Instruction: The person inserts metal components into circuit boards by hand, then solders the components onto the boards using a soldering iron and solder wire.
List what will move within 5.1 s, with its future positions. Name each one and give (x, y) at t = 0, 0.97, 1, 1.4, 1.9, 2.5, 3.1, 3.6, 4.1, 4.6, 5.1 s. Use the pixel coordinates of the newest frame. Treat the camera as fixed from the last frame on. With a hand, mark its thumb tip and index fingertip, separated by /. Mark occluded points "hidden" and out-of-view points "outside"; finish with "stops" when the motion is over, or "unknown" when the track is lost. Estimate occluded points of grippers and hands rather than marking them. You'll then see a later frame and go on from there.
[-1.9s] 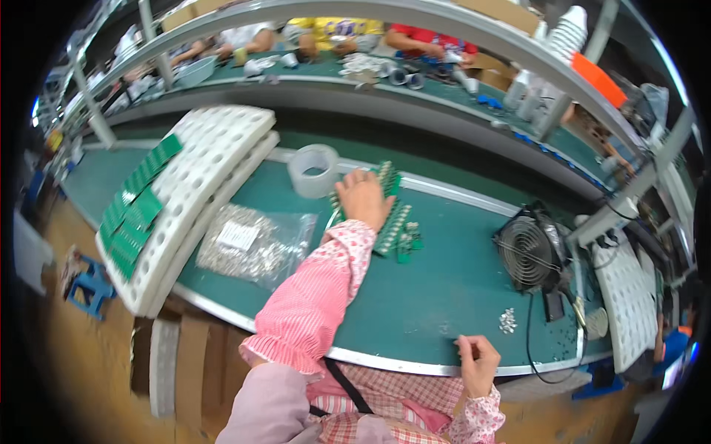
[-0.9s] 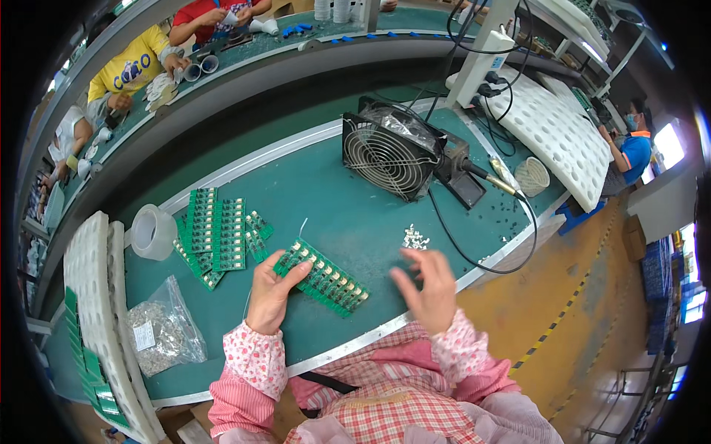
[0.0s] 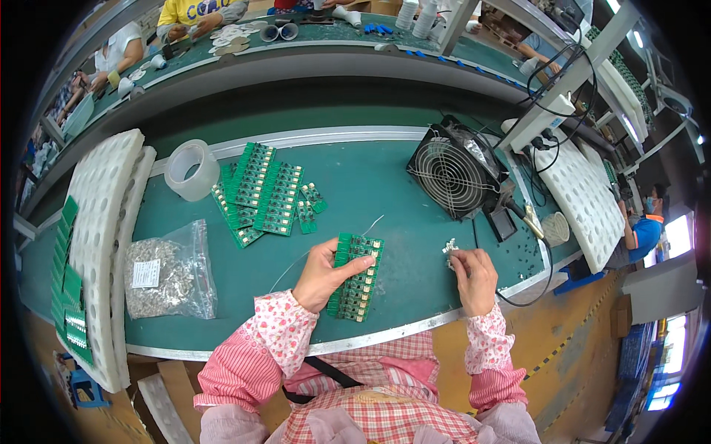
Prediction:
green circuit board panel: (355, 277) (342, 269) (342, 268) (343, 267) (344, 265) (344, 267) (346, 270) (290, 243) (325, 259) (334, 262) (339, 268)
small metal component: hidden hidden hidden (395, 266) hidden hidden (377, 260) (338, 244) (354, 245) (370, 246) (357, 229)
left hand: (370, 261)/(370, 251) (353, 252)/(354, 243) (353, 251)/(354, 242) (349, 242)/(351, 238) (350, 237)/(352, 235) (353, 241)/(356, 238) (356, 250)/(357, 244) (276, 211)/(284, 203) (330, 239)/(335, 230) (343, 242)/(345, 240) (352, 247)/(348, 242)
right hand: (456, 261)/(458, 256) (440, 258)/(439, 250) (437, 259)/(436, 251) (400, 265)/(395, 258) (397, 263)/(394, 255) (396, 260)/(395, 254) (384, 257)/(380, 250) (359, 258)/(355, 248) (370, 250)/(367, 243) (375, 245)/(374, 244) (363, 229)/(361, 232)

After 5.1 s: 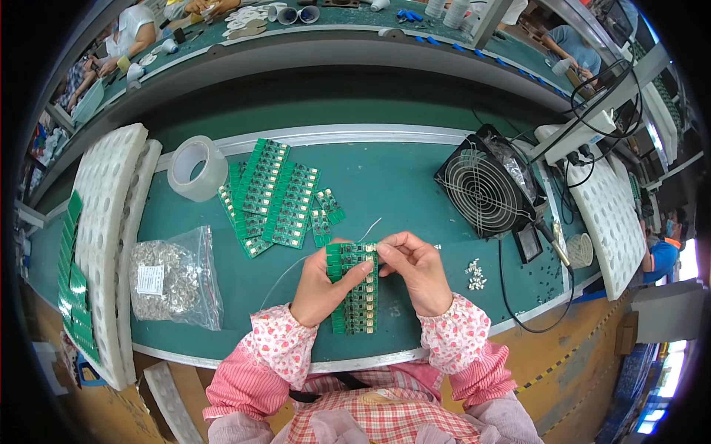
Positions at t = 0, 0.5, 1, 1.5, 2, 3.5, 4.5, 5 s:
green circuit board panel: (353, 287) (354, 294) (362, 292) (363, 288) (363, 290) (367, 282) (371, 291) (371, 294)
small metal component: (438, 246) (438, 246) (438, 246) (412, 252) (383, 258) hidden hidden hidden
left hand: (369, 266)/(365, 259) (374, 273)/(365, 263) (376, 278)/(367, 261) (376, 271)/(371, 260) (378, 270)/(373, 259) (381, 275)/(375, 263) (388, 285)/(384, 266) (391, 289)/(387, 268)
right hand: (382, 247)/(379, 249) (382, 255)/(383, 253) (393, 257)/(400, 247) (438, 250)/(444, 244) (388, 257)/(384, 258) (472, 263)/(480, 255) (397, 271)/(392, 271) (395, 274)/(394, 274)

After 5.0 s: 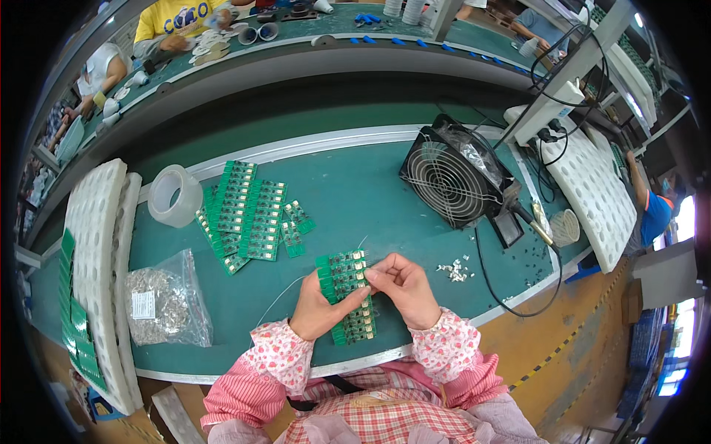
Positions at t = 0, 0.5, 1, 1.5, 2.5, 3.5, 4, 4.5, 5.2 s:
green circuit board panel: (347, 297) (344, 288) (351, 287) (350, 288) (337, 280) (348, 282) (351, 284) (346, 280) (345, 277)
small metal component: hidden hidden (424, 264) (372, 268) hidden hidden hidden hidden hidden
small metal component: hidden hidden hidden hidden hidden hidden (470, 259) (412, 278) (398, 274)
left hand: (366, 290)/(359, 270) (359, 291)/(351, 266) (361, 288)/(359, 277) (367, 289)/(365, 274) (347, 280)/(343, 269) (359, 281)/(356, 264) (367, 285)/(364, 267) (362, 281)/(357, 262) (360, 276)/(355, 259)
right hand: (368, 275)/(368, 275) (420, 270)/(426, 257) (426, 270)/(430, 264) (375, 269)/(371, 270) (432, 257)/(444, 247) (477, 254)/(479, 251) (479, 255)/(478, 257) (416, 281)/(411, 273) (413, 283)/(410, 274)

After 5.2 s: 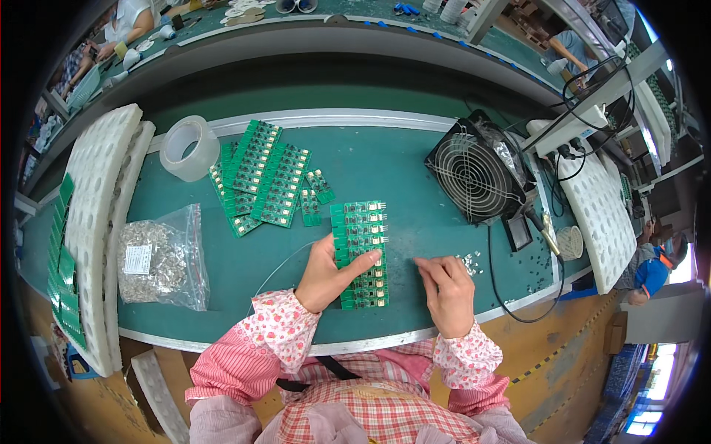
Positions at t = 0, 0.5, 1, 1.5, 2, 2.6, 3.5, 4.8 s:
green circuit board panel: (360, 254) (352, 251) (346, 247) (352, 254) (355, 258) (354, 258) (357, 247) (361, 247)
small metal component: (412, 260) (410, 259) (407, 258) (383, 251) (379, 251) (376, 252) hidden hidden
left hand: (376, 256)/(373, 238) (366, 245)/(362, 230) (359, 239)/(356, 226) (369, 256)/(362, 240) (370, 260)/(363, 243) (371, 269)/(366, 246) (369, 264)/(365, 234) (377, 267)/(369, 242)
right hand: (425, 271)/(424, 261) (420, 268)/(420, 261) (414, 264)/(419, 261) (391, 251)/(386, 252) (384, 251)/(383, 256) (381, 254)/(380, 256) (457, 262)/(463, 256) (392, 255)/(391, 254)

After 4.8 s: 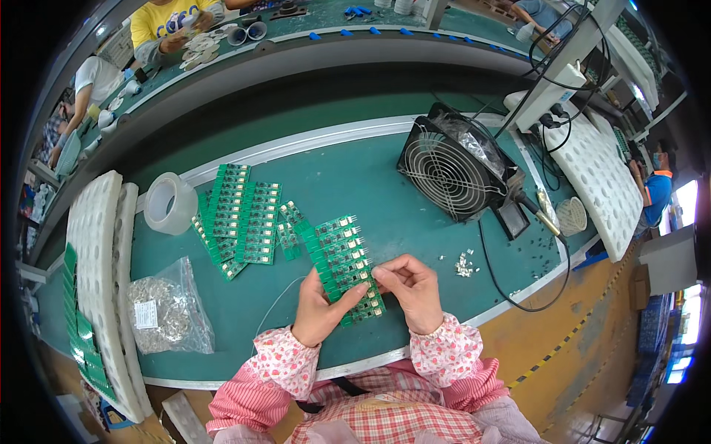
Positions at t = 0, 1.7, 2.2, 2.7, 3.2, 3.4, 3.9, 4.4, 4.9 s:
green circuit board panel: (344, 270) (356, 279) (357, 280) (359, 278) (348, 267) (344, 267) (343, 271) (337, 264) (343, 266)
small metal component: hidden (437, 264) (418, 274) (414, 279) (387, 282) (373, 283) (372, 284) hidden hidden
left hand: (363, 287)/(352, 264) (357, 303)/(361, 264) (366, 308)/(368, 266) (370, 309)/(368, 268) (367, 292)/(361, 261) (366, 291)/(354, 261) (367, 294)/(353, 264) (358, 284)/(347, 258) (364, 286)/(354, 260)
right hand: (376, 273)/(376, 271) (440, 268)/(445, 264) (424, 279)/(428, 270) (409, 284)/(412, 278) (396, 280)/(395, 280) (379, 284)/(377, 283) (376, 285)/(377, 284) (448, 264)/(457, 252) (420, 279)/(427, 275)

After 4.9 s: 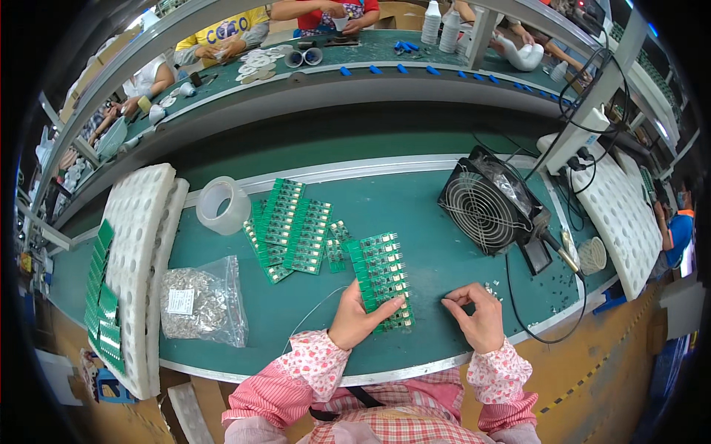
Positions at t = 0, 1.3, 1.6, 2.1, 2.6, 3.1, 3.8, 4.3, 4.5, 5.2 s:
green circuit board panel: (381, 282) (378, 280) (368, 276) stops
small metal component: hidden hidden hidden hidden hidden hidden hidden hidden (491, 302) (431, 302)
right hand: (448, 302)/(454, 299) (407, 302)/(411, 301) (471, 298)/(478, 291) (479, 299)/(484, 288) (411, 299)/(406, 300) (412, 298)/(406, 298) (407, 300)/(408, 300) (457, 302)/(466, 296) (498, 308)/(505, 303) (437, 303)/(431, 302)

